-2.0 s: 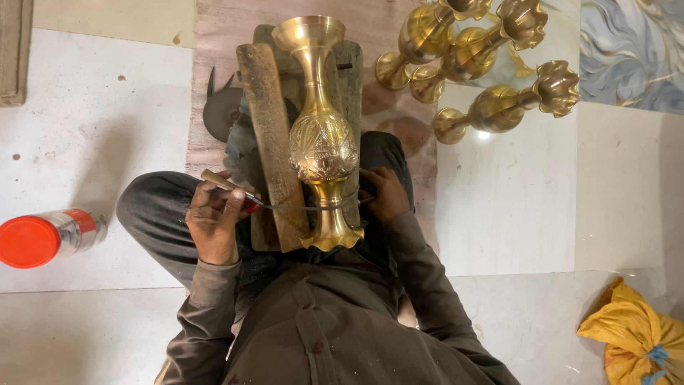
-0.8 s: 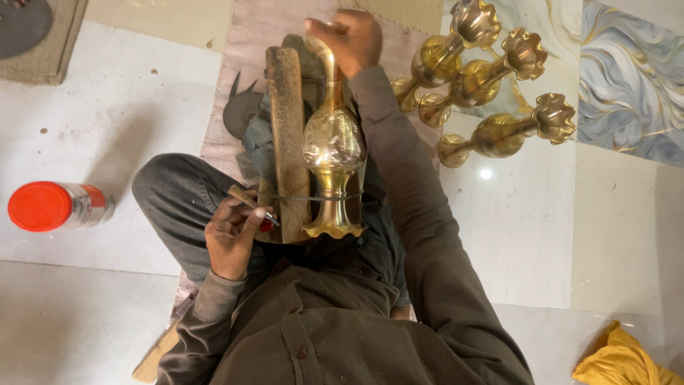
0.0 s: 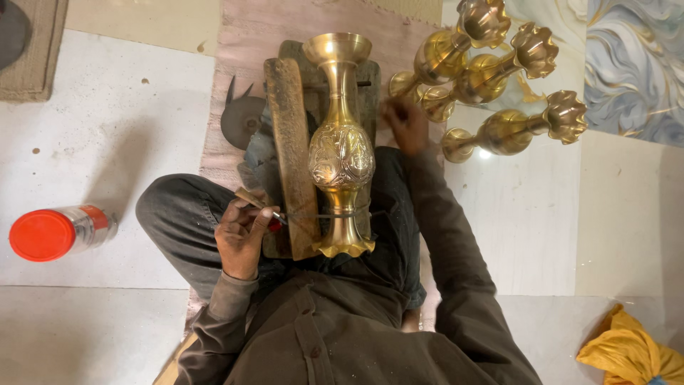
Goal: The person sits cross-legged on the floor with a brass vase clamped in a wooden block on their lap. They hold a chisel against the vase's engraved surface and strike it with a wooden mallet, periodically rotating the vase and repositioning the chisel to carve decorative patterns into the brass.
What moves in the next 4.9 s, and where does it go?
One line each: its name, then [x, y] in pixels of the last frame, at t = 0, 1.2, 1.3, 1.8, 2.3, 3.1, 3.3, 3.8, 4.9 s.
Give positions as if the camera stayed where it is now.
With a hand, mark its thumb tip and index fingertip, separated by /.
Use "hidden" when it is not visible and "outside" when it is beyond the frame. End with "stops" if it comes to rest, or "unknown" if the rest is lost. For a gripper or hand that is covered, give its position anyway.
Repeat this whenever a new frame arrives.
small engraving chisel: [261, 206] [277, 162] [282, 154] [328, 140] stops
flat wooden mallet stick: hidden [468, 131] [462, 140] [403, 127] [429, 103] [425, 88] [424, 91] [426, 90] [380, 87]
left hand: [269, 212]/[260, 194] [287, 170]/[279, 149] [290, 165]/[282, 143] [340, 146]/[326, 127] [341, 144]/[324, 112] [338, 151]/[314, 118] [337, 148]/[314, 116] [339, 147]/[317, 118] [341, 150]/[323, 124]
right hand: [382, 106]/[383, 97] [454, 181]/[458, 160] [436, 187]/[445, 166] [440, 163]/[442, 120] [445, 105]/[419, 88] [442, 89]/[411, 71] [445, 95]/[410, 74] [446, 102]/[412, 76] [443, 95]/[401, 70]

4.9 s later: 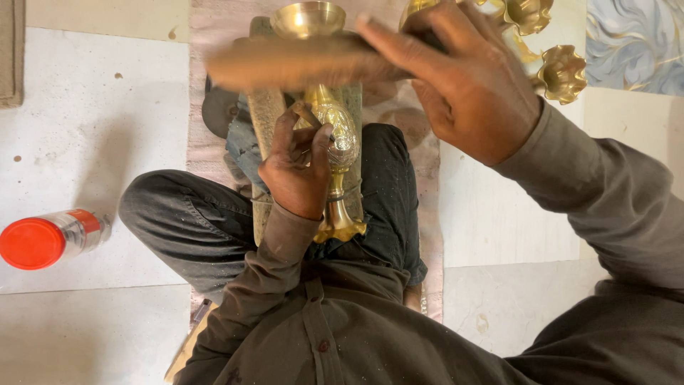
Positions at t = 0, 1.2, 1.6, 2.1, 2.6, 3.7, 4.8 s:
flat wooden mallet stick: [353, 59] [370, 76] [391, 70] [354, 42] [404, 66] [342, 74] [393, 86]
left hand: [325, 131]/[303, 105] [324, 129]/[303, 109] [325, 136]/[301, 111] [320, 133]/[302, 108] [323, 133]/[300, 118] [323, 135]/[304, 117] [326, 139]/[313, 131]
right hand: [422, 62]/[372, 38] [404, 67]/[364, 53] [414, 67]/[380, 50] [424, 75]/[392, 29] [416, 75]/[382, 61] [427, 78]/[378, 48] [401, 101]/[362, 81]

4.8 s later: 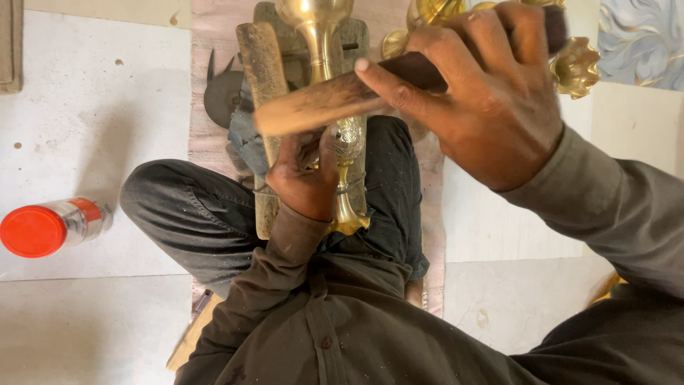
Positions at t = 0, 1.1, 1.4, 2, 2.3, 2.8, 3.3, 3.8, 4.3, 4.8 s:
flat wooden mallet stick: [404, 77] [393, 78] [362, 99] [349, 104] [350, 93] [415, 75] [410, 90] [406, 97] [402, 94] [468, 42]
left hand: [332, 131]/[318, 123] [328, 132]/[312, 119] [328, 132]/[314, 122] [330, 134]/[317, 121] [328, 134]/[317, 120] [330, 137]/[314, 121] [331, 141]/[318, 130] [332, 138]/[316, 122] [336, 100]/[328, 67] [341, 108]/[336, 69]
right hand: [412, 92]/[372, 71] [399, 94]/[366, 69] [394, 98]/[362, 74] [403, 102]/[361, 77] [429, 89]/[388, 62] [406, 95]/[367, 71] [411, 104]/[373, 84] [424, 104]/[391, 84] [436, 126]/[424, 81] [463, 79]/[479, 13]

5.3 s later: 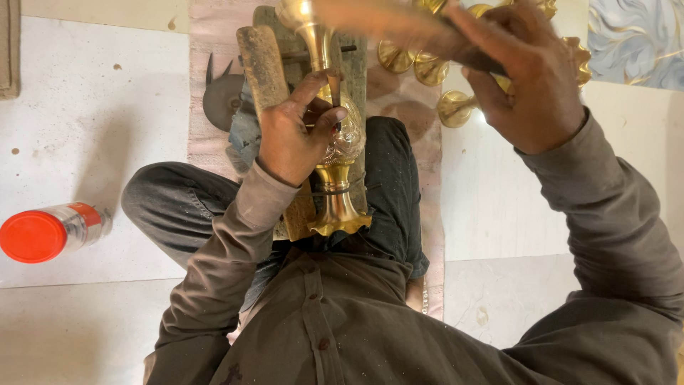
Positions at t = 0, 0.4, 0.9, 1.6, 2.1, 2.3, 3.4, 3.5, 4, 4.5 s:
engraved brass vase: [341, 128] [341, 128] [341, 128] [341, 128] [341, 128] [341, 128] [337, 128] [331, 123] [333, 130] [385, 123]
small engraving chisel: [336, 96] [334, 97] [333, 98] [234, 108] [239, 211] [250, 205] [294, 203] [295, 200] [298, 190] [291, 170]
flat wooden mallet stick: [422, 34] [427, 50] [437, 47] [427, 83] [383, 129] hidden hidden hidden hidden hidden
dark cord loop: [331, 191] [331, 191] [331, 191] [331, 191] [331, 191] [331, 191] [330, 192] [331, 192] [336, 204] [320, 199]
left hand: [342, 111]/[336, 71] [339, 110]/[329, 78] [339, 115]/[333, 79] [249, 112]/[235, 97] [238, 205]/[242, 205] [250, 204]/[252, 206] [329, 232]/[303, 182] [329, 230]/[302, 181] [333, 211]/[307, 175] [313, 188]/[307, 168]
right hand: [472, 62]/[458, 3] [478, 62]/[444, 30] [494, 62]/[460, 30] [457, 123]/[459, 83] [383, 146]/[389, 118] [356, 127]/[354, 116] [356, 81]/[347, 67] [346, 63]/[332, 57] [317, 38]/[299, 53] [435, 33]/[412, 27]

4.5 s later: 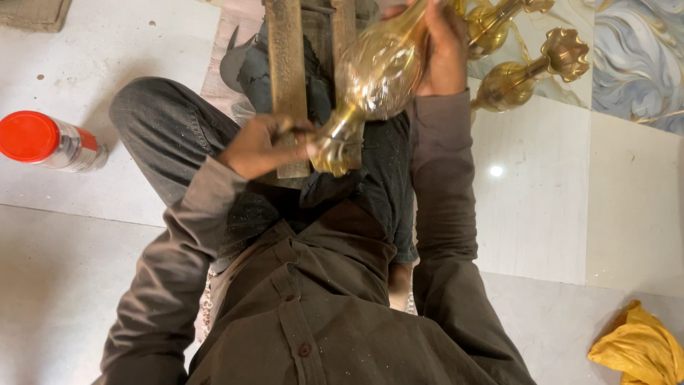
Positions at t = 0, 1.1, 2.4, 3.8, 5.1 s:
engraved brass vase: [383, 64] [332, 28] [333, 89] [346, 50] [324, 125]
small engraving chisel: [291, 135] hidden [286, 185] [299, 152] [274, 181]
dark cord loop: [310, 134] hidden hidden [328, 146] [298, 176]
left hand: [310, 153]/[308, 138] [273, 144]/[293, 142] [315, 216]/[298, 164] [311, 152]/[312, 139] [274, 211]/[274, 172]
right hand: [440, 7]/[420, 6] [299, 100]/[303, 84] [322, 168]/[340, 127] [326, 124]/[341, 117] [306, 194]/[350, 157]

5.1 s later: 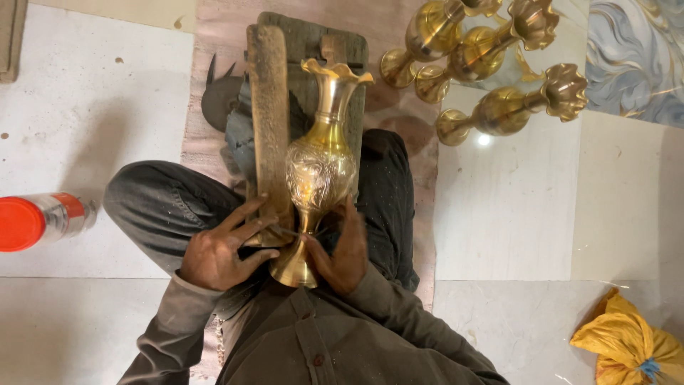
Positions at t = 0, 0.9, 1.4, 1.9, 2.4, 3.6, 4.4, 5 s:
small engraving chisel: [273, 227] [261, 209] [235, 186] [229, 176] [307, 132] [363, 173] stops
flat wooden mallet stick: hidden hidden hidden hidden [450, 154] [392, 199] [441, 211] [419, 184]
left hand: [275, 256]/[272, 219] [298, 212]/[280, 166] [255, 181]/[240, 196] [226, 170]/[226, 158] [305, 144]/[318, 122] [340, 181]/[377, 165] [344, 180]/[384, 165] [345, 175]/[382, 161]
right hand: [306, 237]/[347, 197] [330, 97]/[342, 96] [383, 111]/[382, 95] [353, 145]/[360, 125] [410, 193]/[418, 185] [404, 231]/[413, 194] [427, 222]/[447, 190] [430, 213]/[453, 182]

